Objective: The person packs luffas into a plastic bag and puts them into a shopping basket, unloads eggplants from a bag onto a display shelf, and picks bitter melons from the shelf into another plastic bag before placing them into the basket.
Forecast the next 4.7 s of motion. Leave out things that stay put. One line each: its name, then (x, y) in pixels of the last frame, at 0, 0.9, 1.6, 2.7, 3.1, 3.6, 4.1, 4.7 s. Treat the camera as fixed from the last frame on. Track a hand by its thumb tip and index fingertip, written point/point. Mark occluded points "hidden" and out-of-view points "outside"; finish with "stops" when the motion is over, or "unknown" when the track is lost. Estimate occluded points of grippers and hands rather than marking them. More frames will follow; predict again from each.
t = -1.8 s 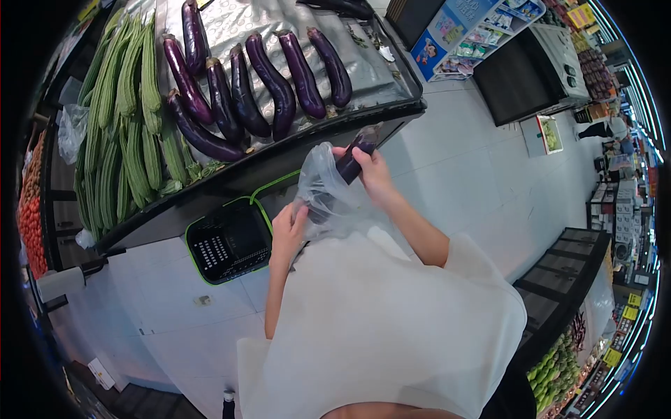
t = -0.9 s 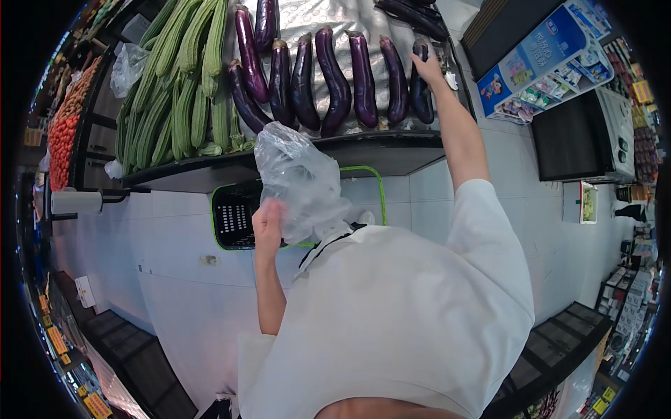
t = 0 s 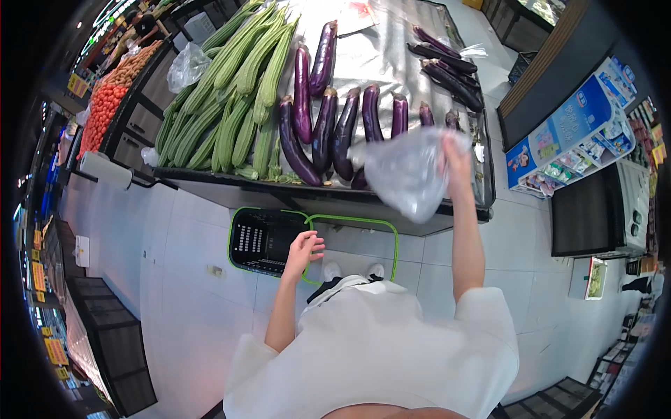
clear plastic bag: (409, 171) hidden (426, 96) (426, 96) (426, 96) (426, 96) (426, 96) (476, 93)
black shopping basket with green handle: (268, 241) (268, 241) (256, 228) (167, 263) (154, 245) (177, 251) (210, 238) (239, 220)
left hand: (316, 239)/(318, 234) (280, 307)/(285, 307) (314, 307)/(306, 293) (223, 312)/(225, 311) (191, 303)/(194, 302) (205, 315)/(204, 314) (249, 303)/(245, 307) (280, 289)/(275, 293)
right hand: (445, 139)/(439, 135) (373, 283)/(377, 287) (347, 290)/(349, 293) (225, 298)/(226, 294) (189, 289)/(190, 288) (243, 297)/(246, 291) (435, 212)/(434, 207) (472, 110)/(491, 113)

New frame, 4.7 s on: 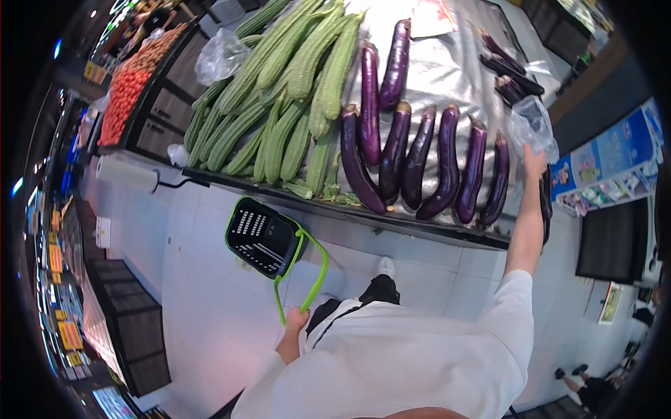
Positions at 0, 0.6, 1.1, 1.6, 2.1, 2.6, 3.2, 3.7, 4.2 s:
black shopping basket with green handle: (264, 238) (237, 252) (205, 263) (174, 242) (164, 215) (176, 179) (196, 144) (221, 102) (244, 75)
left hand: (307, 310)/(301, 313) (293, 319)/(291, 319) (243, 326)/(243, 325) (175, 308)/(170, 305) (147, 264)/(147, 262) (156, 237)/(156, 234) (159, 192)/(160, 190) (185, 145)/(188, 145) (206, 113)/(208, 112)
right hand: (525, 144)/(541, 149) (296, 289)/(285, 277) (255, 317)/(258, 308) (183, 310)/(190, 306) (154, 273)/(159, 273) (161, 241)/(165, 238) (167, 197)/(171, 195) (173, 127)/(178, 125) (203, 68)/(205, 67)

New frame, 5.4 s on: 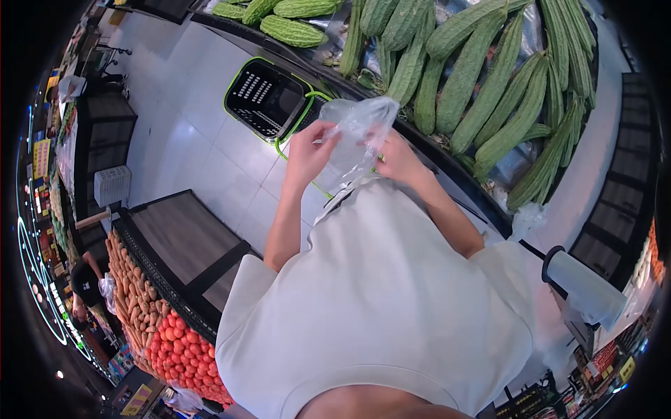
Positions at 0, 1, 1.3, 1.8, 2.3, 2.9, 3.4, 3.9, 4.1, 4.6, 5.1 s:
clear plastic bag: (356, 131) (366, 143) (351, 144) (356, 117) (338, 139) (348, 132) (332, 127) (339, 118) (352, 111) (366, 137) (363, 141)
ridged green luffa: (464, 76) (467, 80) (533, 97) (443, 143) (355, 130) (366, 146) (349, 142) (371, 133) hidden hidden hidden
ridged green luffa: (467, 26) (467, 26) (467, 26) (467, 26) (467, 26) (467, 26) (490, 27) (508, 58) (472, 128) (428, 119) (403, 128)
left hand: (340, 137)/(338, 125) (318, 128)/(322, 123) (308, 119)/(311, 114) (345, 115)/(352, 101) (309, 110)/(327, 103) (314, 110)/(329, 100) (296, 110)/(301, 93) (299, 91)/(319, 85) (320, 85)/(340, 79) (348, 96)/(371, 91) (348, 104)/(364, 89)
right hand: (372, 152)/(367, 141) (458, 68)/(486, 77) (494, 88)/(526, 86) (383, 149)/(410, 125) (348, 146)/(353, 129) (479, 91)/(471, 84) (480, 22)/(486, 33) (481, 69)/(480, 54) (416, 141)/(430, 104) (370, 151)/(379, 127) (403, 120)/(395, 122)

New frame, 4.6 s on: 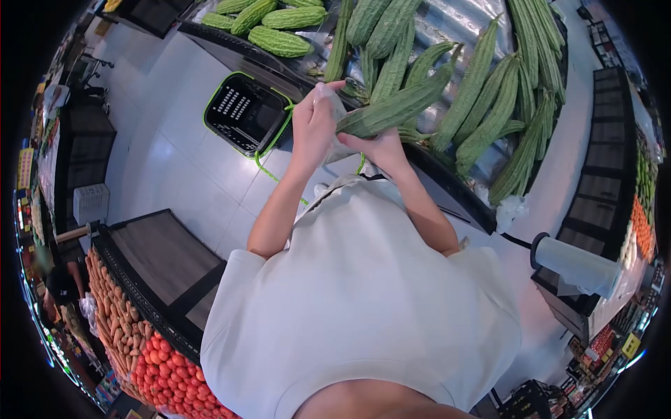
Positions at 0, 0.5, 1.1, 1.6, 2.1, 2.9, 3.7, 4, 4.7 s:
clear plastic bag: (341, 128) (339, 131) (354, 113) (346, 118) (335, 104) (389, 96) (422, 93) (485, 95) (454, 89)
ridged green luffa: hidden hidden (371, 121) (385, 124) (374, 109) hidden hidden hidden (469, 108)
ridged green luffa: (393, 109) (374, 119) (401, 115) (397, 112) (382, 94) (408, 114) (472, 88) (515, 80) (470, 83)
ridged green luffa: (469, 84) (469, 84) (469, 84) (469, 84) (471, 87) (509, 94) (484, 79) (541, 70) (477, 52)
left hand: (325, 89)/(344, 86) (325, 95)/(338, 84) (317, 81)/(332, 76) (316, 85)/(331, 77) (301, 66)/(319, 60) (380, 52)/(390, 48) (456, 31)/(468, 42) (495, 8)/(504, 14) (447, 37)/(429, 14)
right hand: (345, 139)/(352, 119) (373, 112)/(366, 116) (404, 122)/(422, 106) (496, 78)/(504, 82) (473, 51)/(499, 53) (535, 79)/(540, 80) (495, 68)/(487, 69) (560, 44)/(564, 48) (495, 46)/(498, 53)

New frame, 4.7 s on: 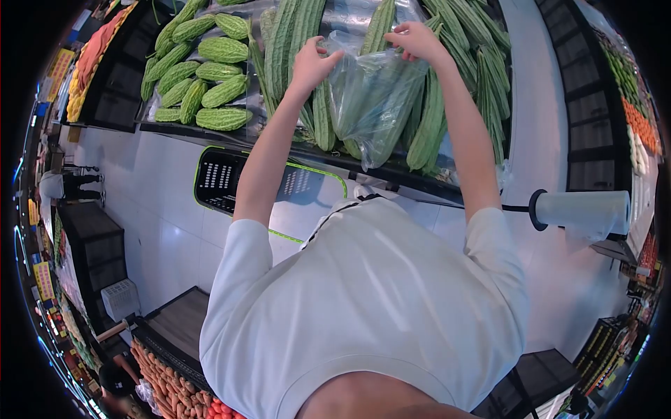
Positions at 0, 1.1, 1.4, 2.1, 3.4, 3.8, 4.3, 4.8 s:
clear plastic bag: (374, 100) (375, 108) (381, 108) (384, 126) (384, 137) (282, 165) (226, 313) (216, 305)
ridged green luffa: (396, 110) (402, 102) (412, 107) (421, 94) (442, 90) (328, 181) (242, 259) (207, 294)
ridged green luffa: (380, 89) (387, 67) (395, 69) (428, 47) (444, 55) (414, 123) (248, 276) (214, 274)
ridged green luffa: (369, 58) (366, 57) (374, 57) (397, 56) (410, 57) (398, 110) (234, 280) (204, 275)
left hand: (343, 56)/(322, 41) (363, 60)/(352, 52) (353, 56)/(356, 59) (410, 97)/(397, 54) (437, 81)/(418, 26) (409, 148)/(373, 59) (249, 309)/(203, 290) (235, 316)/(211, 304)
right hand: (390, 37)/(401, 40) (407, 69)/(415, 54) (424, 88)/(434, 64) (398, 87)/(424, 57) (394, 98)/(417, 57) (379, 134)/(405, 84) (245, 294)/(230, 258) (200, 290)/(195, 261)

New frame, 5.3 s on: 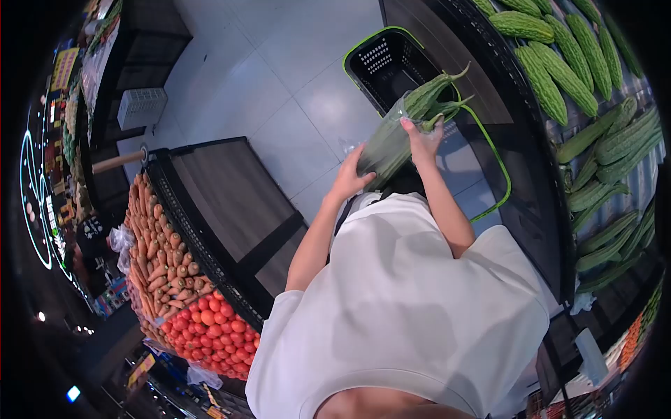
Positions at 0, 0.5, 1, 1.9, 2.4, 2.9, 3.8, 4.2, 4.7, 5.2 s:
black shopping basket with green handle: (392, 69) (392, 69) (392, 69) (392, 69) (392, 69) (398, 79) (384, 65) (360, 47) (358, 25) (370, 3)
clear plastic bag: (386, 147) (411, 82) (399, 69) (397, 80) stops
ridged green luffa: (409, 136) (431, 94) (403, 74) (404, 85) (405, 89) hidden hidden hidden hidden hidden
ridged green luffa: (404, 128) (431, 97) (406, 79) (403, 94) (403, 94) hidden hidden hidden hidden hidden
ridged green luffa: (404, 115) (434, 89) (410, 76) (407, 91) (407, 91) hidden hidden hidden hidden hidden
left hand: (374, 177)/(363, 145) (335, 124)/(335, 121) (330, 104)/(331, 96) (327, 111)/(329, 102) (339, 132)/(341, 121) (444, 195)/(445, 183) (406, 184)/(398, 175) (335, 130)/(330, 125) (278, 79)/(278, 74) (271, 16)/(273, 13)
right hand: (404, 120)/(426, 104) (447, 85)/(465, 97) (430, 85)/(425, 93) (407, 97)/(406, 102) (451, 212)/(449, 219) (423, 197)/(425, 196) (446, 177)/(449, 172) (354, 131)/(360, 129) (294, 86)/(301, 83) (278, 24)/(286, 27)

